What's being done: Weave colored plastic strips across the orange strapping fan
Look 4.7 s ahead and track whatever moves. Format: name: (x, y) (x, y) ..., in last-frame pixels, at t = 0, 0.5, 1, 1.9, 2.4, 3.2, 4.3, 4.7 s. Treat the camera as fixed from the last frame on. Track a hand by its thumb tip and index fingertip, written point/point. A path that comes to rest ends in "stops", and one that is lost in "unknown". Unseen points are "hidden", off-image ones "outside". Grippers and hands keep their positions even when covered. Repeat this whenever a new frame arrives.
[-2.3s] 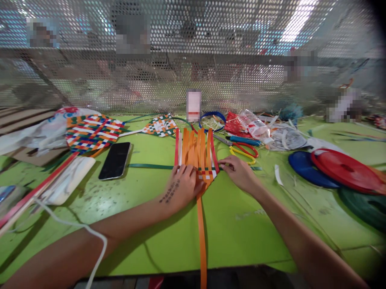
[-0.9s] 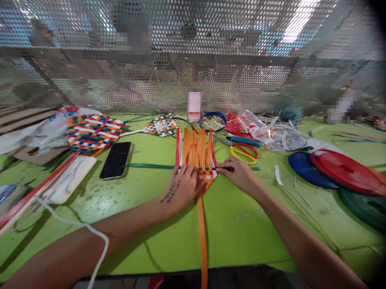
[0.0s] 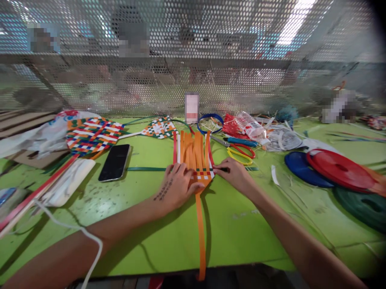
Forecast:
long green plastic strip: (194, 170) (194, 170) (187, 170) stops
left hand: (204, 183)/(195, 172) (199, 180)/(194, 175) (211, 179)/(215, 175) (210, 180)/(215, 171) (212, 180)/(215, 167) (212, 180)/(216, 166) (211, 181)/(217, 172) (211, 181)/(217, 173)
right hand: (215, 169)/(212, 167) (215, 169)/(213, 167) (215, 169)/(212, 168) (217, 169)/(213, 170) (216, 169)/(212, 169) (216, 169)/(214, 167) (230, 167)/(232, 163) (252, 165)/(230, 148)

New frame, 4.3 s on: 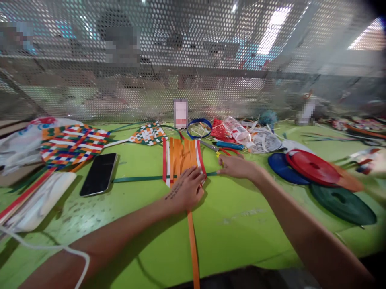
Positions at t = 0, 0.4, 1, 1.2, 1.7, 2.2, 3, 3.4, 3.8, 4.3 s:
left hand: (202, 187)/(207, 177) (202, 187)/(208, 179) (202, 187)/(207, 178) (202, 187)/(207, 177) (202, 187)/(207, 180) (203, 186)/(205, 182) (203, 188)/(204, 174) (204, 185)/(204, 171) (201, 181)/(201, 172) (201, 179)/(201, 173)
right hand: (220, 172)/(221, 167) (239, 170)/(219, 153) (238, 151)/(228, 141) (230, 158)/(223, 148) (211, 175)/(213, 178) (211, 180)/(206, 182) (214, 182)/(205, 178) (212, 182)/(205, 176) (207, 179)/(205, 181) (206, 179)/(205, 181)

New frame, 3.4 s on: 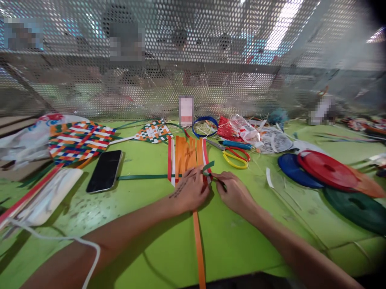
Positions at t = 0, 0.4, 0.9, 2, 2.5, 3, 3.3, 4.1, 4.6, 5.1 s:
long green plastic strip: (181, 176) (181, 176) (181, 175) (195, 173) (193, 175) stops
left hand: (210, 185)/(210, 171) (207, 181)/(207, 172) (207, 179)/(206, 173) (197, 175)/(197, 174) (186, 172)/(184, 171) (183, 175)/(184, 174) (180, 178)/(190, 174) (177, 178)/(189, 175) stops
right hand: (218, 182)/(211, 177) (213, 179)/(211, 182) (212, 179)/(211, 182) (210, 176)/(205, 172) (210, 176)/(206, 176) (209, 176)/(206, 176) (209, 176)/(206, 176) (209, 176)/(206, 176) (208, 174)/(206, 173) (232, 160)/(236, 157)

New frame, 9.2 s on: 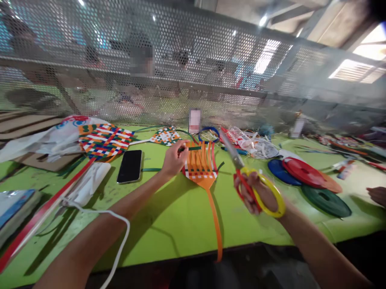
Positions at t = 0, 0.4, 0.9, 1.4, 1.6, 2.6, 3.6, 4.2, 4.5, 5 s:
long green plastic strip: (189, 170) (189, 170) (190, 169) (178, 170) (180, 171) (181, 172) (186, 172) (190, 173) stops
short green strip offcut: (194, 149) (179, 147) hidden hidden hidden hidden hidden hidden hidden hidden
left hand: (187, 149)/(190, 144) (183, 149)/(184, 148) (204, 162)/(201, 160) (171, 172)/(171, 166) (170, 172)/(165, 165) (160, 161)/(158, 148) (184, 174)/(181, 169) (189, 175)/(186, 173) (189, 175)/(186, 173) (191, 179)/(186, 176)

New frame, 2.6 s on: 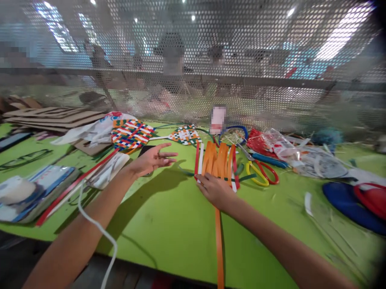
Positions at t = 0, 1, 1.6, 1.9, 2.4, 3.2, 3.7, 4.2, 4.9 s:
orange strapping fan: (216, 173) (218, 178) (219, 178) (219, 179) (218, 182) (218, 180) (219, 180) (219, 179) (219, 176)
long green plastic strip: (192, 174) (198, 176) (202, 178) (202, 179) stops
left hand: (169, 160)/(170, 146) (194, 178)/(192, 172) (200, 180)/(198, 177) (199, 180)/(198, 177) (201, 185)/(196, 180) stops
right hand: (198, 183)/(195, 177) (219, 184)/(217, 176) (227, 193)/(230, 179) (227, 193)/(229, 183) (229, 192)/(229, 185) (226, 191)/(232, 187) (252, 172)/(263, 178) (242, 179)/(234, 180) (205, 190)/(201, 181)

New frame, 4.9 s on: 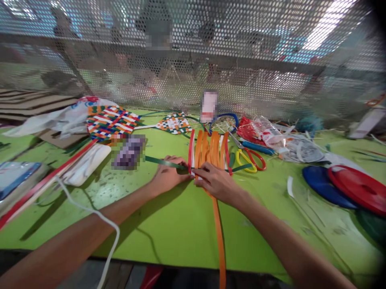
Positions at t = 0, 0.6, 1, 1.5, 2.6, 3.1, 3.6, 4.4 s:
long green plastic strip: (191, 169) (188, 169) (188, 167) (194, 163) (207, 169) (209, 169) (211, 169) (213, 170)
left hand: (193, 176)/(187, 169) (184, 170)/(184, 164) (185, 168)/(185, 165) (188, 165)/(191, 163) (191, 168)/(196, 169) (189, 168)/(199, 171) (189, 166)/(201, 172) (196, 170)/(202, 174)
right hand: (196, 180)/(192, 171) (192, 184)/(189, 170) (191, 184)/(190, 170) (191, 184)/(189, 170) (198, 179)/(203, 180) (216, 173)/(218, 182) (241, 161)/(238, 161) (212, 180)/(212, 175)

